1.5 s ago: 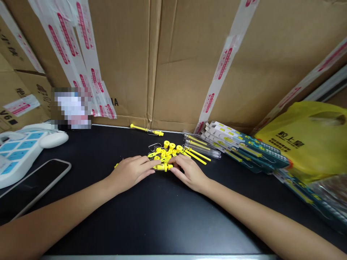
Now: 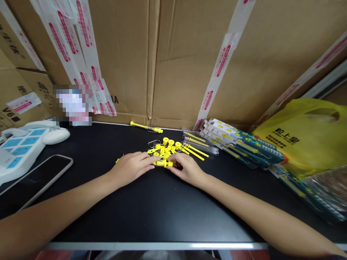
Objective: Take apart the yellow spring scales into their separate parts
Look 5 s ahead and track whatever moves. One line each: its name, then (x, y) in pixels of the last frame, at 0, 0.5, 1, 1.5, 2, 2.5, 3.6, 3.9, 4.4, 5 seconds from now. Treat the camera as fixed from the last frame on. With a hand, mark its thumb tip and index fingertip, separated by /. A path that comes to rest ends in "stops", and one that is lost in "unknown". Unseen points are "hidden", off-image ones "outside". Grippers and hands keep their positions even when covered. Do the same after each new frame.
yellow spring scale rod with spring and hook: (118, 161) (148, 154) (141, 154) (142, 159) (147, 167) (148, 164) (148, 163) (147, 165) (147, 165) (148, 177)
yellow cylindrical end cap: (162, 163) (162, 154) (160, 152) (159, 158) (164, 166) (166, 164) (166, 158) (164, 157) (160, 158) (165, 174)
clear plastic scale tube: hidden (152, 154) (151, 153) (150, 158) (153, 167) (154, 164) hidden hidden (150, 163) (155, 175)
metal wire handle loop: hidden hidden hidden hidden hidden hidden hidden hidden (164, 168) (165, 174)
small yellow adjusting nut: (170, 164) (173, 156) (170, 162) (171, 157) hidden hidden hidden hidden hidden hidden
left hand: (153, 167)/(159, 159) (150, 159)/(153, 149) (148, 157)/(151, 151) (151, 162)/(154, 154) (154, 171)/(160, 160) (153, 167)/(158, 154) (156, 166)/(163, 152) (152, 166)/(160, 153) (154, 167)/(158, 156) (158, 179)/(154, 177)
right hand: (168, 168)/(169, 164) (172, 160)/(172, 157) (173, 166)/(168, 162) (173, 160)/(172, 162) (165, 172)/(163, 164) (167, 172)/(166, 163) (162, 166)/(165, 171) (164, 169)/(164, 173) (168, 168)/(165, 170) (168, 174)/(160, 170)

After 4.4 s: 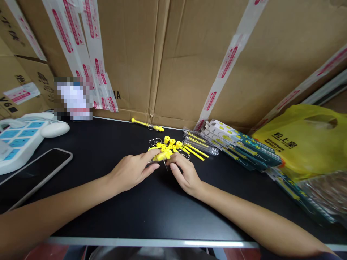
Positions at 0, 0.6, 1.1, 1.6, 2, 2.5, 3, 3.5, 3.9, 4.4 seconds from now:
yellow spring scale rod with spring and hook: (149, 162) (150, 174) (150, 172) (135, 169) (126, 172) (125, 169) (126, 172) (125, 170) (126, 170) (128, 173)
yellow cylindrical end cap: (162, 156) (167, 171) (165, 170) (164, 172) (164, 170) (162, 171) (164, 168) (163, 166) (163, 166) (166, 169)
clear plastic scale tube: (151, 160) (157, 173) (155, 171) hidden hidden hidden hidden hidden hidden hidden
metal wire handle loop: (166, 165) (167, 172) (168, 179) (166, 182) (168, 179) (166, 179) (168, 177) (167, 175) (168, 174) (170, 178)
left hand: (155, 165)/(159, 154) (159, 176)/(155, 174) (162, 175)/(153, 174) (159, 174)/(160, 166) (161, 173)/(165, 159) (160, 176)/(166, 161) (161, 172)/(164, 159) (159, 169)/(154, 166) (160, 170)/(154, 167) (164, 172)/(157, 169)
right hand: (169, 166)/(167, 168) (170, 172)/(162, 167) (169, 170)/(161, 166) (168, 171)/(161, 169) (166, 169)/(162, 167) (164, 169)/(163, 170) (166, 167)/(162, 167) (164, 167)/(161, 167) (165, 167)/(161, 164) (167, 166)/(163, 167)

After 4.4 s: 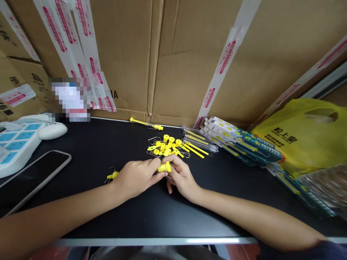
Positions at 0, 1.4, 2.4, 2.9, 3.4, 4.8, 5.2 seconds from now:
yellow spring scale rod with spring and hook: (127, 173) (122, 169) (121, 170) (125, 163) (125, 164) (115, 171) (113, 164)
yellow cylindrical end cap: (165, 168) (161, 167) (160, 163) (164, 174) (163, 176) (158, 163) (154, 156)
metal wire handle loop: (169, 177) hidden (163, 169) (167, 167) hidden (158, 177) (159, 175)
left hand: (163, 171)/(156, 168) (157, 169)/(158, 164) (156, 168)/(156, 162) (160, 177)/(162, 168) (160, 178)/(158, 170) (153, 165)/(152, 161) (151, 160)/(150, 155)
right hand: (165, 165)/(162, 165) (163, 173)/(161, 175) (164, 174)/(161, 173) (169, 165)/(165, 166) (167, 168)/(162, 170) (159, 185)/(158, 186) (159, 179)/(163, 181)

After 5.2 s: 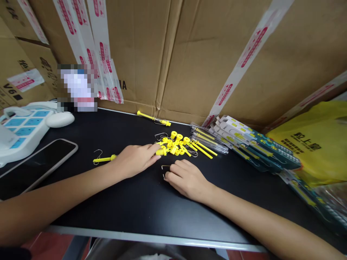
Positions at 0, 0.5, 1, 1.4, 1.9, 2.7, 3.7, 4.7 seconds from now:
yellow cylindrical end cap: (161, 152) (160, 147) (165, 160) (167, 160) (168, 161) (175, 155) (171, 159) (168, 161)
clear plastic scale tube: hidden (149, 149) (154, 160) (157, 160) (158, 161) (155, 155) (140, 156) (140, 156)
left hand: (158, 156)/(157, 150) (156, 152)/(155, 146) (158, 163)/(161, 157) (160, 163)/(164, 157) (159, 163)/(166, 157) (156, 158)/(160, 153) (168, 193)/(161, 189) (169, 199)/(164, 189)
right hand: (166, 177)/(169, 178) (153, 158)/(158, 155) (165, 146)/(162, 147) (166, 165)/(167, 158) (168, 166)/(169, 158) (176, 155)/(172, 152) (172, 155)/(170, 155) (167, 159)/(166, 157)

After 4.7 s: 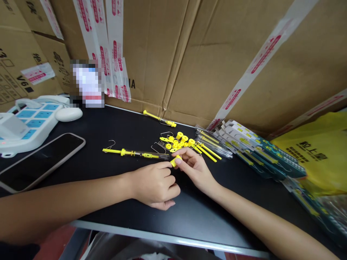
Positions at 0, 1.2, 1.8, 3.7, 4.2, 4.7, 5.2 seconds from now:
yellow spring scale rod with spring and hook: (130, 153) (130, 153) (130, 153) (130, 153) (130, 153) (130, 153) (154, 154)
yellow cylindrical end cap: (176, 162) (174, 162) (177, 160) (156, 134) stops
clear plastic scale tube: (147, 155) (147, 155) (147, 155) (147, 155) (147, 155) (147, 155) (172, 156)
left hand: (175, 199)/(170, 189) (174, 201)/(172, 187) (175, 170)/(167, 167) unknown
right hand: (175, 159)/(174, 157) (174, 158)/(172, 158) (176, 157)/(174, 156) (155, 140)/(154, 130) (167, 162)/(166, 153) (173, 167)/(174, 162) (187, 160)/(187, 155)

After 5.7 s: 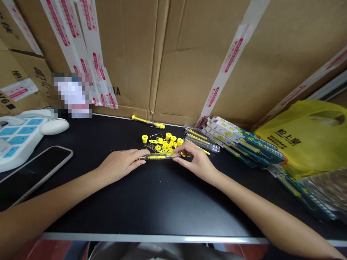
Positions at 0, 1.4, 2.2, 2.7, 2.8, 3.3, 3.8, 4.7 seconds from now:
yellow spring scale rod with spring and hook: (142, 157) (141, 154) (138, 158) (137, 161) (138, 161) (138, 160) (149, 157) (150, 158)
clear plastic scale tube: (160, 157) (162, 153) (203, 134) (198, 132) (197, 131) (197, 131) (201, 132) (201, 132)
left hand: (144, 161)/(148, 153) (142, 158)/(146, 152) (144, 161)/(148, 156) (144, 162)/(148, 158) (144, 163)/(149, 158) (144, 162)/(149, 157) (155, 159)/(159, 158) (158, 160)/(159, 159)
right hand: (175, 159)/(174, 153) (177, 156)/(179, 151) (203, 131)/(198, 134) (202, 135)/(202, 129) (201, 135)/(200, 130) (202, 132)/(200, 127) (163, 161)/(162, 159) (167, 158)/(162, 159)

